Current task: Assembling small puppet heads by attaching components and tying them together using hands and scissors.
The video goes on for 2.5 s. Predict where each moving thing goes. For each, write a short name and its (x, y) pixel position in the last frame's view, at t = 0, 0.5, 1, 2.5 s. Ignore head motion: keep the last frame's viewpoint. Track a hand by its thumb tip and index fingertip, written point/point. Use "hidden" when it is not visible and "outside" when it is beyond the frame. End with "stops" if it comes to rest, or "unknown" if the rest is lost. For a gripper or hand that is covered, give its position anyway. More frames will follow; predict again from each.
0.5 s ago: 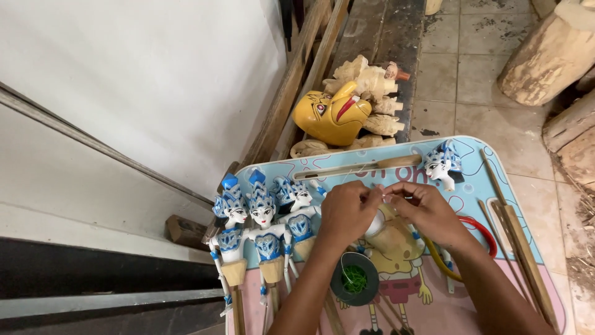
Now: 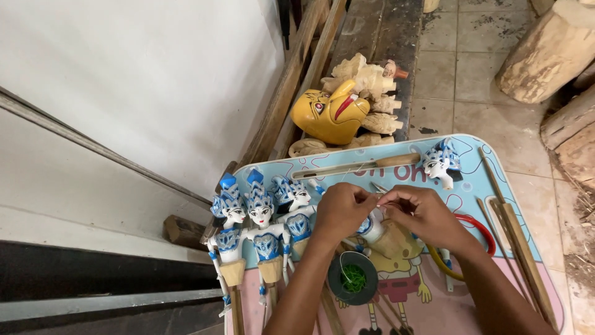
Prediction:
left hand: (376, 195)/(373, 204) (380, 207)/(375, 208) (381, 209)/(376, 207) (374, 197)/(372, 197)
right hand: (384, 210)/(378, 211) (393, 206)/(387, 206) (384, 198)/(376, 192) (375, 198)/(374, 187)

